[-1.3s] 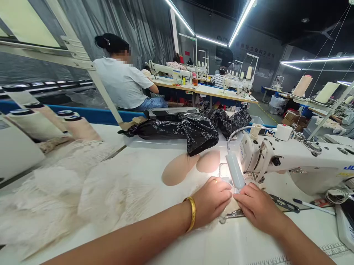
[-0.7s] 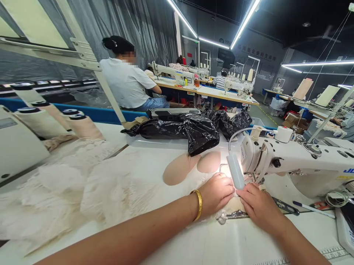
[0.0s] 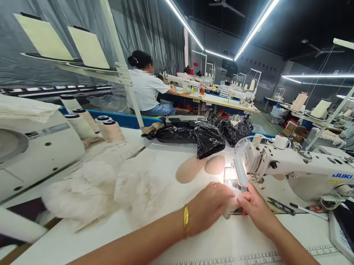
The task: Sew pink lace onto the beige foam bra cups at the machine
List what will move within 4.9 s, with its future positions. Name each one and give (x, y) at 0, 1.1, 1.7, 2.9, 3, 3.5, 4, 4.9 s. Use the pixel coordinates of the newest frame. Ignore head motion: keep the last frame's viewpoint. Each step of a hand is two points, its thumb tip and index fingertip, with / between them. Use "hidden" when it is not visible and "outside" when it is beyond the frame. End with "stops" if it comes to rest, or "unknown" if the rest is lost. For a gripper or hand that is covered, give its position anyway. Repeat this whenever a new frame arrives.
beige foam bra cup with pink lace attached: (235, 200) (223, 240) (225, 237) (229, 235) (229, 234) (228, 229) (236, 227) (234, 215)
left hand: (226, 210)/(233, 208) (225, 231)/(228, 211) (221, 232)/(228, 215) (227, 209)/(231, 215) (228, 209)/(231, 214) (230, 205)/(230, 210) (233, 254)/(239, 248) (222, 218)/(230, 227)
right hand: (238, 196)/(236, 190) (239, 225)/(244, 211) (246, 228)/(243, 205) (241, 233)/(243, 207) (241, 233)/(244, 207) (239, 238)/(245, 206) (246, 226)/(244, 212) (248, 197)/(238, 199)

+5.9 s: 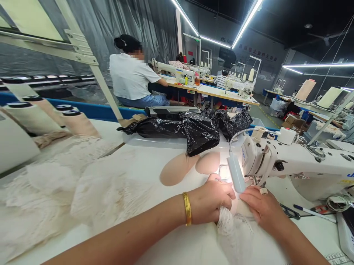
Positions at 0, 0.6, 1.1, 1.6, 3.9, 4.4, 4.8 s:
beige foam bra cup with pink lace attached: (235, 219) (233, 211) (237, 202) (239, 200) (237, 193) (237, 193) (238, 197)
left hand: (226, 213)/(229, 221) (221, 206)/(216, 213) (228, 193)/(224, 204) (231, 200)/(229, 203) (227, 201)/(229, 207) (224, 203)/(225, 209) unknown
right hand: (250, 201)/(237, 200) (248, 214)/(238, 223) (255, 202)/(242, 201) (256, 196)/(246, 193) (256, 194)/(247, 188) (257, 193)/(248, 189) (254, 201)/(244, 199)

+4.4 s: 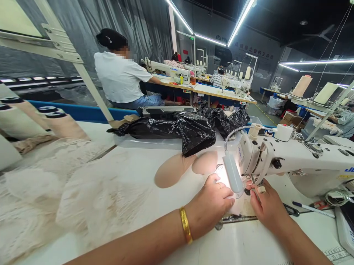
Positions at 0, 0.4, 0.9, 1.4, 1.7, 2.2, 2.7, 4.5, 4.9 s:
beige foam bra cup with pink lace attached: (235, 193) (236, 197) (232, 193) (223, 175) (224, 171) stops
pale pink lace piece: hidden hidden hidden hidden (122, 234) (179, 247) (176, 255) (197, 224) (196, 227)
right hand: (255, 192)/(246, 188) (253, 200)/(242, 198) (249, 205)/(238, 205) (250, 200)/(238, 196) (248, 202)/(241, 199) outside/(194, 224) (210, 258)/(200, 264) (221, 209)/(223, 204) (218, 212)/(219, 208)

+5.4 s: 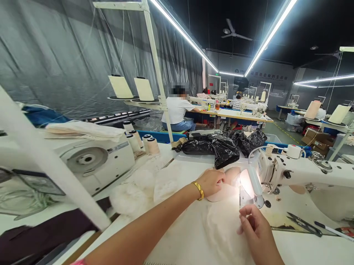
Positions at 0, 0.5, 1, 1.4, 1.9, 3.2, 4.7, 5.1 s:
pale pink lace piece: (226, 225) (224, 222) (230, 230) (231, 242) (234, 206) (236, 194) (240, 183) (237, 193)
beige foam bra cup: (217, 191) (217, 182) (231, 187) (230, 218) (232, 200) (244, 200) (247, 191) (244, 206)
left hand: (216, 186)/(222, 184) (228, 180)/(231, 179) (224, 178)/(224, 180) (237, 222)/(236, 201) (216, 200)/(219, 203) (248, 211)/(246, 221) (248, 197)/(249, 199) (252, 249)/(257, 231)
right hand: (242, 213)/(240, 218) (240, 214)/(238, 219) (247, 205)/(244, 212) (239, 223)/(239, 211) (251, 213)/(249, 207) (265, 214)/(253, 213) (267, 211)/(255, 205) (252, 204)/(252, 194)

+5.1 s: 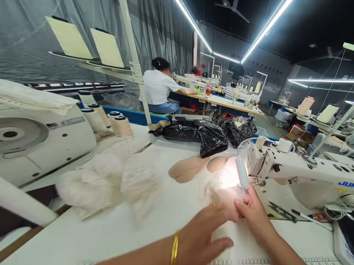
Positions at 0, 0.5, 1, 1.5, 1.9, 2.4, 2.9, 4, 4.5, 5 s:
pale pink lace piece: (221, 185) (212, 211) (208, 213) (210, 210) (211, 209) (212, 209) (213, 207) (220, 199) (233, 223) (237, 223)
beige foam bra cup: (228, 200) (215, 222) (220, 225) (223, 224) (226, 223) (227, 222) (229, 220) (229, 220) (235, 204) (239, 206)
left hand: (232, 243)/(239, 225) (201, 204)/(200, 205) (201, 191)/(213, 203) (212, 202)/(218, 205) (218, 210)/(223, 210) (217, 207)/(225, 203) (221, 205)/(224, 206) (231, 201)/(237, 202) (224, 221)/(221, 228) (232, 223)/(230, 229)

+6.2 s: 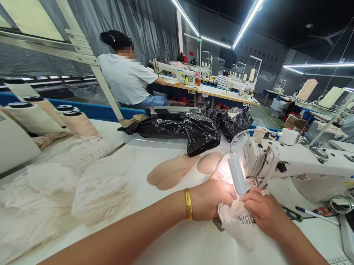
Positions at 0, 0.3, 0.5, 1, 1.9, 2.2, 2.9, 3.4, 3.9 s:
pale pink lace piece: (237, 219) (237, 218) (237, 211) (238, 207) (233, 199) (236, 200) (233, 190) stops
beige foam bra cup: (235, 205) (237, 204) (237, 200) (237, 198) (232, 205) (235, 204) (233, 194) stops
left hand: (220, 210)/(220, 216) (217, 210)/(222, 216) (220, 206)/(225, 210) (227, 205)/(227, 208) (216, 224)/(219, 217) (222, 208)/(228, 215) (220, 196)/(229, 204) (220, 196)/(226, 202) (222, 198)/(226, 203)
right hand: (253, 202)/(247, 214) (254, 202)/(247, 209) (257, 199)/(246, 198) (259, 194)/(250, 192) (255, 209)/(250, 211) (252, 210)/(246, 216) (248, 200)/(241, 190) (254, 193)/(250, 192) (254, 193)/(250, 192)

